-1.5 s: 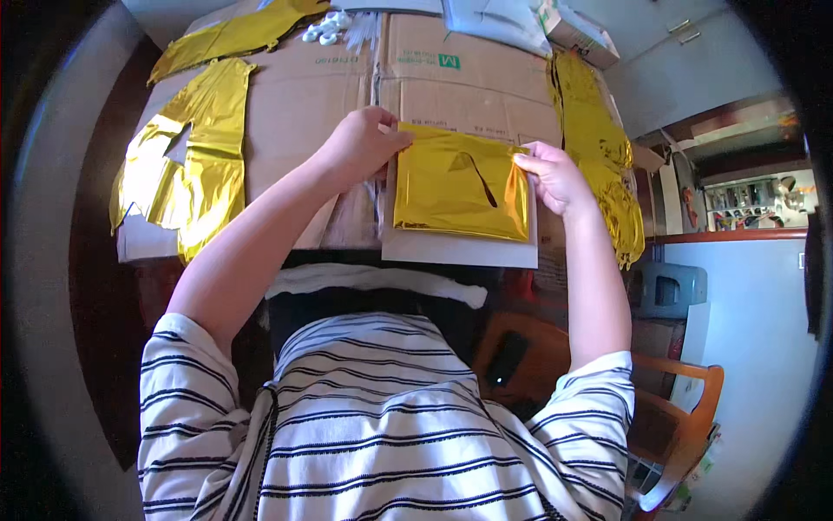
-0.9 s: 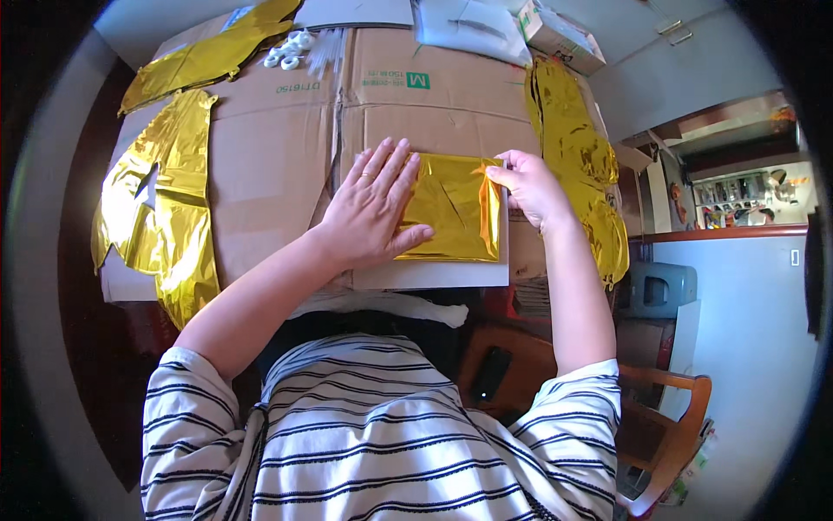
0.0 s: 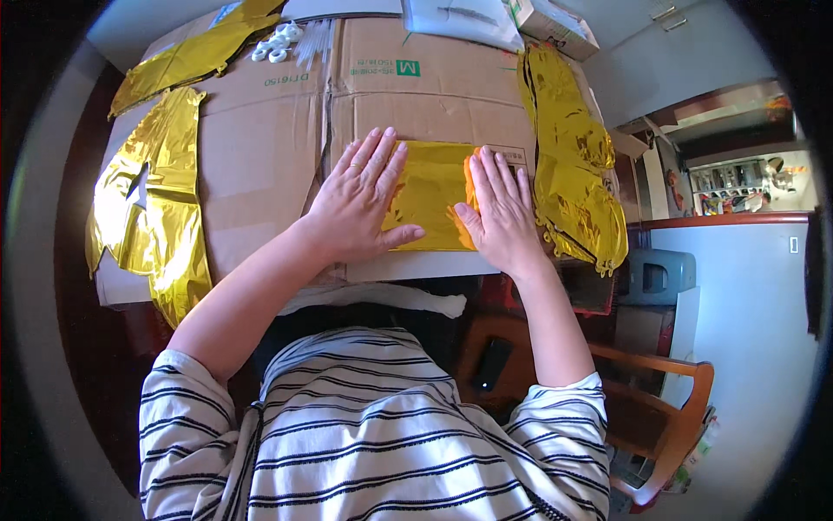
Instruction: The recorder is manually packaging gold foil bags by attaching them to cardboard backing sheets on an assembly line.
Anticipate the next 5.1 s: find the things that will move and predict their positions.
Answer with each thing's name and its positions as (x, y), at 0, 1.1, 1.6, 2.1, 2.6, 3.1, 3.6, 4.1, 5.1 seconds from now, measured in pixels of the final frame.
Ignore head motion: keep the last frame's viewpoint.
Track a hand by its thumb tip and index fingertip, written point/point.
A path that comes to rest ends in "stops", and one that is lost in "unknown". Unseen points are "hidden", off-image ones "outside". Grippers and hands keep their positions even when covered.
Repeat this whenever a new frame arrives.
folded gold foil balloon: (436, 195) (435, 194) (434, 194) (436, 194) (438, 197) (436, 208) (443, 221) (432, 220) (450, 222)
white cardboard backing sheet: (427, 221) (440, 222) (610, 206) (471, 107) (431, 174) (434, 193) (437, 213) (431, 214) (447, 217)
left hand: (418, 228)/(399, 143) (419, 226)/(406, 145) (419, 225)/(405, 144) (419, 227)/(405, 143) (421, 230)/(404, 144) (416, 228)/(402, 148) (429, 243)/(416, 158) (422, 239)/(408, 159) (432, 242)/(439, 160)
right hand: (458, 205)/(478, 155) (510, 261)/(491, 269) (644, 281)/(644, 269) (526, 160)/(525, 163) (505, 222)/(511, 238) (504, 248)/(511, 263) (503, 280)/(504, 294) (455, 216)/(485, 167) (494, 212)/(514, 176)

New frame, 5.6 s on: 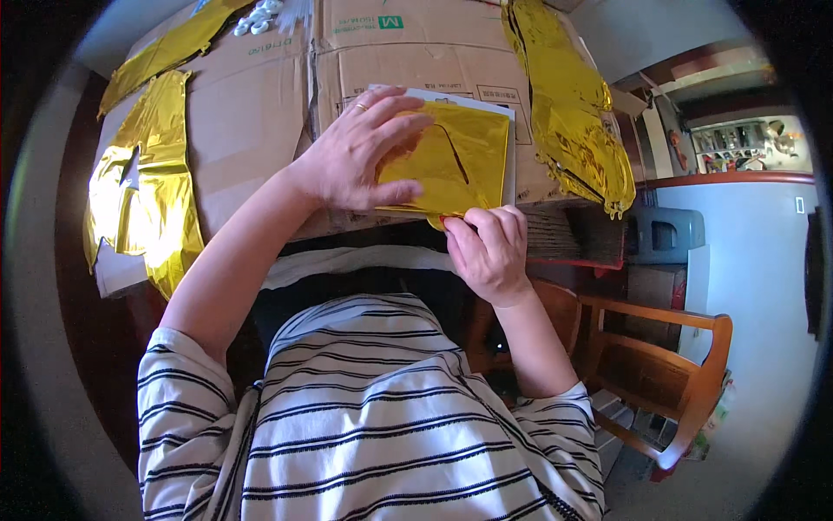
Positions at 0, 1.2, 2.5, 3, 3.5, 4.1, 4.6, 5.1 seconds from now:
folded gold foil balloon: (442, 156) (438, 146) (438, 139) (442, 148) (441, 152) (434, 147) (410, 152) (410, 152)
left hand: (416, 188)/(428, 117) (399, 193)/(404, 177) (402, 188)/(396, 176) (409, 205)/(402, 191) (422, 195)/(427, 151) (429, 181)/(424, 102) (394, 149)/(386, 76) (312, 147)/(312, 114)
right hand: (451, 231)/(449, 219) (458, 210)/(468, 205) (433, 200)/(438, 182) (431, 219)/(442, 197) (488, 162)/(511, 124) (454, 155)/(485, 112) (468, 33)/(467, 28) (264, 32)/(272, 28)

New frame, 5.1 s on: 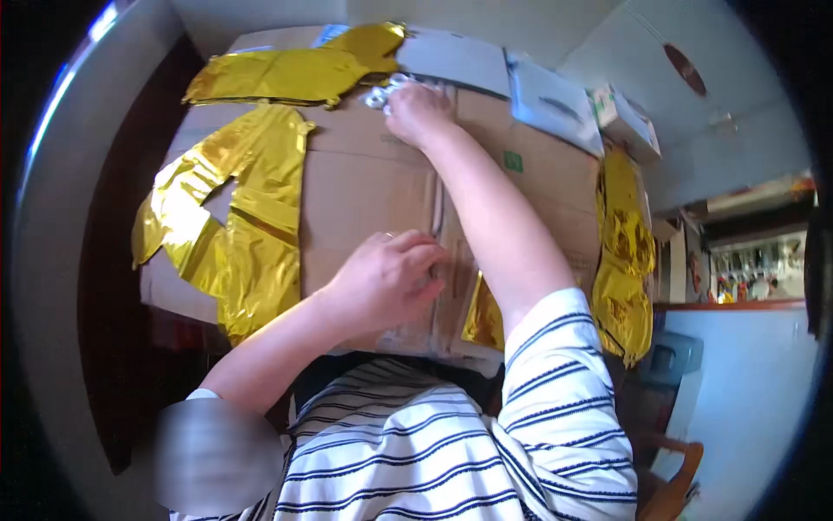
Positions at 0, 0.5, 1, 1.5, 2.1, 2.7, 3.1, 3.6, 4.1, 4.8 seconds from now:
folded gold foil balloon: (488, 310) (488, 310) (531, 305) (536, 296) (535, 287) (535, 296) (545, 303) (545, 303) (535, 287) (539, 284)
small white ribbon roll: (394, 94) (593, 334) (537, 366) (522, 357) hidden hidden hidden (592, 336) (537, 342) hidden
left hand: (437, 286)/(444, 254) (474, 352)/(493, 338) (490, 339)/(516, 322) (498, 329)/(499, 321) (500, 323)/(502, 316) (498, 334)/(501, 323) (522, 312)/(533, 273) (517, 341)/(542, 310) (503, 314)/(515, 304) (516, 312)/(521, 301)
right hand: (389, 111)/(396, 108) (594, 343)/(598, 341) (538, 376)/(547, 375) (523, 366)/(529, 362) (526, 330)/(530, 322) (570, 351)/(573, 339) (603, 292)/(603, 274) (590, 347)/(599, 328) (536, 344)/(533, 338) (531, 349)/(537, 339)

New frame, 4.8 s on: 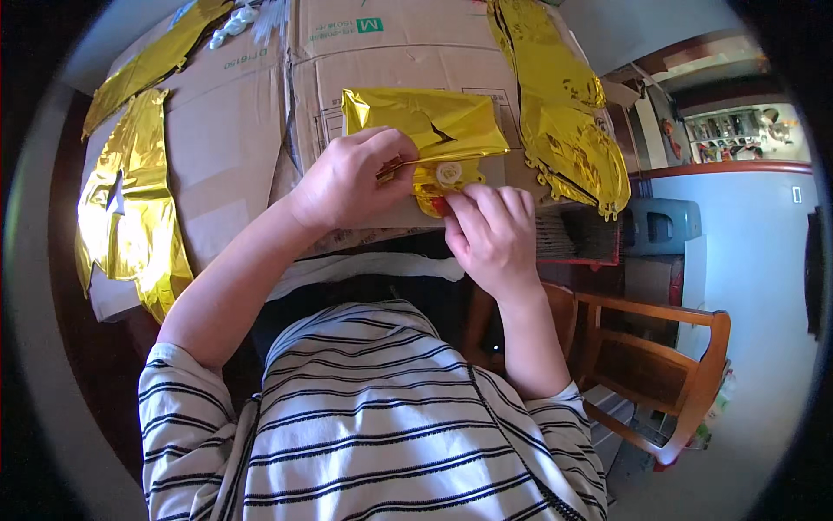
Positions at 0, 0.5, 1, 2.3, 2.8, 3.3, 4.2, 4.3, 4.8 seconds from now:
folded gold foil balloon: (424, 128) (425, 125) (429, 127) (427, 146) (426, 143) (428, 127) stops
small white ribbon roll: hidden hidden hidden (488, 99) (496, 108) (517, 187) hidden hidden hidden
left hand: (408, 170)/(407, 154) (405, 165)/(411, 146) (410, 173)/(411, 159) (405, 212)/(420, 175) (398, 201)/(407, 187) (400, 167)/(404, 154) (393, 162)/(396, 148) stops
right hand: (456, 216)/(455, 199) (453, 160)/(460, 147) (453, 143)/(469, 122) (489, 105)/(494, 90) (505, 107)/(502, 100) (519, 190)/(521, 179) (448, 174)/(447, 160) (451, 175)/(446, 160) (475, 178)/(466, 159)

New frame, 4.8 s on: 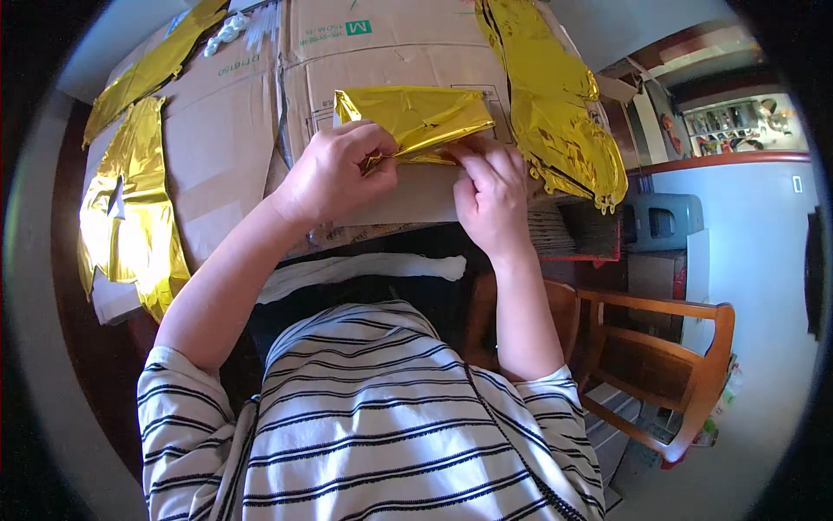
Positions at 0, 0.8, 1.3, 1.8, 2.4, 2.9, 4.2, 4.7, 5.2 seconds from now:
folded gold foil balloon: (413, 124) (413, 124) (413, 123) (415, 123) (414, 121) (413, 122) (411, 139) (413, 146) (420, 146)
left hand: (387, 162)/(385, 150) (387, 165)/(387, 152) (387, 165)/(389, 151) (387, 163)/(390, 150) (383, 160)/(387, 144) (381, 159)/(385, 143) (392, 188)/(398, 177) (411, 154)/(394, 89) (406, 166)/(378, 91)
right hand: (467, 174)/(457, 155) (494, 158)/(498, 158) (519, 143)/(517, 130) (498, 153)/(503, 134) (436, 167)/(436, 163) (455, 154)/(467, 151) (445, 133)/(452, 100) (440, 146)/(445, 111) (508, 118)/(508, 102)

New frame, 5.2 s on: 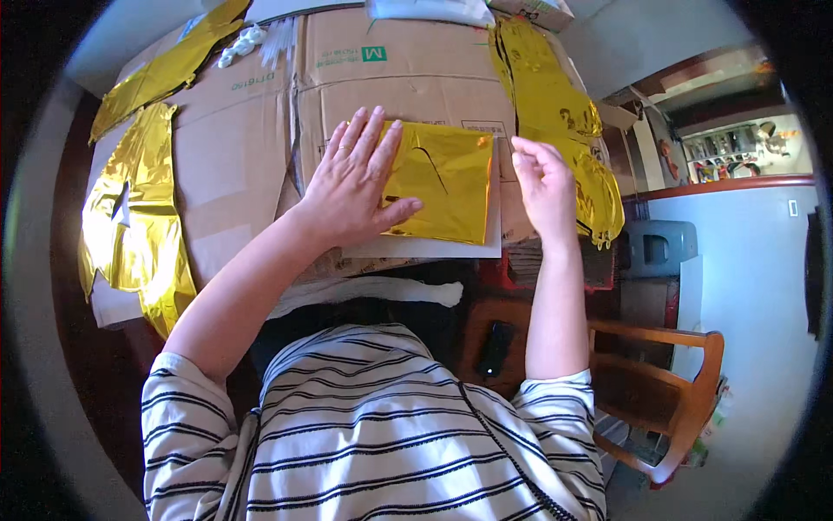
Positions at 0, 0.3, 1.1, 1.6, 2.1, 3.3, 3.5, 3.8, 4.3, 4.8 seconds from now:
folded gold foil balloon: (429, 181) (430, 181) (430, 180) (433, 181) (440, 196) (428, 203) (428, 202) (428, 203) (428, 204) hidden
left hand: (415, 201)/(392, 123) (415, 215)/(399, 125) (421, 214)/(396, 127) (435, 200)/(408, 120) (436, 219)/(405, 132) (430, 226)/(403, 142) stops
right hand: (514, 157)/(516, 140) (500, 143)/(496, 129) (510, 159)/(514, 155) (479, 239)/(497, 239) (495, 244)/(513, 240) (491, 151)/(477, 143) (492, 150)/(479, 141) (490, 151)/(480, 143) (490, 147)/(482, 145) (491, 145)/(483, 135)

